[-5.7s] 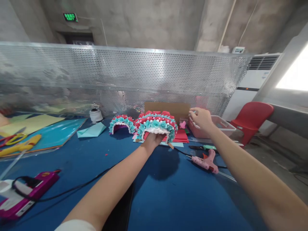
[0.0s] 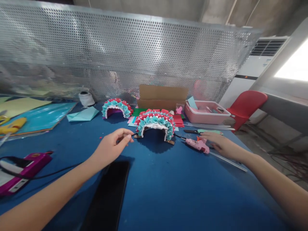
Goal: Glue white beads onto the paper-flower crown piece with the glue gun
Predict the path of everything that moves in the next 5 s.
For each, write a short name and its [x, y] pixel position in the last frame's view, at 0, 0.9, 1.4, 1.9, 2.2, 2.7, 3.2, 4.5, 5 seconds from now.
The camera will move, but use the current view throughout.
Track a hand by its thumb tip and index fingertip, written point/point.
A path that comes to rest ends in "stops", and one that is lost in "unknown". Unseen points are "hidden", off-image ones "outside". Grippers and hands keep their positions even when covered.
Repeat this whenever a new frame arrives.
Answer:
large paper-flower crown piece: [155, 122] [155, 122] [155, 122] [155, 122] [155, 122] [155, 122] [155, 122] [154, 120] [143, 114]
black smartphone: [108, 196] [117, 178] [120, 163] [120, 162] [121, 162] [120, 163] [112, 171] stops
pink glue gun: [198, 145] [206, 138] [216, 133] [219, 130] [210, 145] [212, 148] stops
left hand: [133, 139]/[133, 137] [130, 160]/[128, 164] [109, 144]/[125, 150] [110, 137]/[126, 143] [110, 139]/[124, 145] [118, 141]/[124, 144] [112, 139]/[111, 136] [159, 132]/[162, 124] [153, 124]/[151, 122]
right hand: [211, 145]/[199, 139] [214, 137]/[206, 134] [222, 136]/[219, 133] [217, 136]/[216, 133] [221, 144]/[215, 142] [222, 136]/[213, 132] [198, 115]/[194, 116] unknown

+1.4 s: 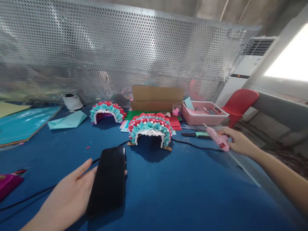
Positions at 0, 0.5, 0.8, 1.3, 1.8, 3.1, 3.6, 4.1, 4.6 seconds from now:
large paper-flower crown piece: [151, 127] [151, 127] [151, 127] [151, 127] [151, 127] [149, 125] [136, 118] [135, 119] [134, 121]
black smartphone: [109, 180] [110, 179] [110, 178] [109, 180] [101, 189] stops
pink glue gun: [218, 139] [221, 135] [211, 151] [213, 154] stops
left hand: [93, 161]/[115, 163] [95, 151]/[117, 154] [95, 154]/[114, 156] [104, 155]/[114, 156] [96, 154]/[97, 148] [155, 139]/[158, 130] [148, 130]/[145, 127] [141, 135]/[143, 130] outside/[185, 196]
right hand: [224, 141]/[220, 137] [218, 141]/[216, 137] [222, 149]/[215, 147] [223, 140]/[213, 136] [199, 120]/[193, 120] unknown

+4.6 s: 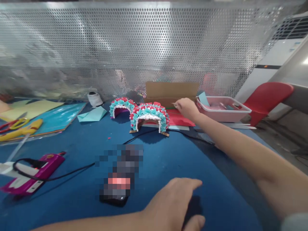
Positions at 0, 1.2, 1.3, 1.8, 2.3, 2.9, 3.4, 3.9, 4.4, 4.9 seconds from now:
small clear bag of white beads: hidden [175, 166] [176, 164] [177, 168] [177, 181] [177, 183] [174, 176] [171, 169] [175, 167] [172, 172]
left hand: [204, 226]/[202, 186] [171, 163]/[169, 161] [169, 160]/[165, 158] [191, 201]/[180, 196] [175, 171]/[172, 189] [175, 171]/[174, 189] [171, 165]/[172, 181] [174, 167]/[175, 178] [181, 175]/[175, 182] [177, 181]/[174, 194]
right hand: [174, 103]/[175, 101] [188, 171]/[191, 174] [188, 169]/[191, 172] [181, 186]/[184, 188] [203, 149]/[198, 147] [198, 115]/[203, 112] [199, 106]/[202, 109] [173, 171]/[175, 173] [175, 181]/[178, 184] [181, 173]/[185, 174]

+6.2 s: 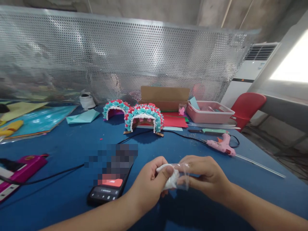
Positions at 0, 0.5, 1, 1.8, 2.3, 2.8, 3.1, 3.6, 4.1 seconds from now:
small clear bag of white beads: [173, 176] [175, 169] [178, 174] [173, 171] [170, 168] [168, 170] [174, 174] [169, 167] [171, 168]
small white bead strip: hidden hidden hidden [181, 167] [197, 133] [178, 160] hidden hidden hidden
left hand: [176, 163]/[169, 177] [181, 169]/[179, 175] [178, 165]/[176, 180] [178, 165]/[177, 179] [175, 166]/[172, 179] [177, 171]/[169, 153] [179, 168]/[176, 168] [166, 152]/[169, 161] [169, 158]/[170, 156]
right hand: [179, 183]/[171, 175] [182, 165]/[175, 167] [184, 170]/[178, 171] [180, 169]/[177, 171] [194, 136]/[191, 136] [179, 161]/[175, 160] [179, 169]/[178, 172] [175, 171]/[184, 168] [173, 163]/[173, 161]

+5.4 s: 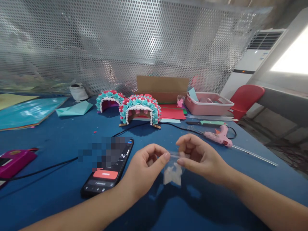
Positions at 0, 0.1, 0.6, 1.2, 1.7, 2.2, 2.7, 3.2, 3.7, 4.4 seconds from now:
small clear bag of white beads: [173, 171] [172, 163] [172, 162] [174, 173] [174, 110] [169, 105] stops
small white bead strip: hidden hidden hidden hidden [167, 163] [168, 162] [170, 157] [173, 163] [175, 151] [179, 157]
left hand: [171, 153]/[166, 158] [168, 149]/[164, 156] [168, 152]/[166, 159] [174, 162]/[171, 170] [174, 161]/[169, 155] [176, 162]/[168, 153] [173, 154]/[165, 150] [178, 162]/[168, 158] [169, 156]/[166, 148] [182, 171]/[178, 168]
right hand: [178, 158]/[179, 146] [177, 153]/[179, 145] [180, 154]/[180, 158] [177, 163]/[177, 169] [176, 104]/[177, 103] [171, 111]/[169, 106] [176, 166]/[170, 158] [179, 161]/[178, 164] [178, 155]/[177, 148] [182, 151]/[181, 149]

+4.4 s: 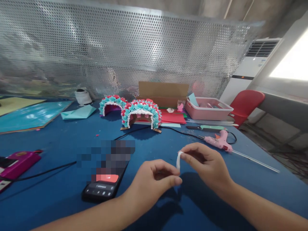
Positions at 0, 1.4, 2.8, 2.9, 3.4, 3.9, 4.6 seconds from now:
small white bead strip: [179, 160] [171, 163] [168, 164] [168, 164] [170, 167] [171, 171] [163, 167]
left hand: [182, 174]/[178, 172] [174, 164]/[161, 162] [174, 159]/[174, 157] [176, 161]/[175, 160] [180, 165]/[181, 168] [179, 164]/[178, 173] [168, 150]/[168, 164]
right hand: [181, 154]/[181, 153] [178, 166]/[172, 164] [178, 166]/[166, 155] [178, 167]/[169, 150] [179, 167]/[170, 166] [181, 161]/[178, 164] [184, 147]/[182, 149]

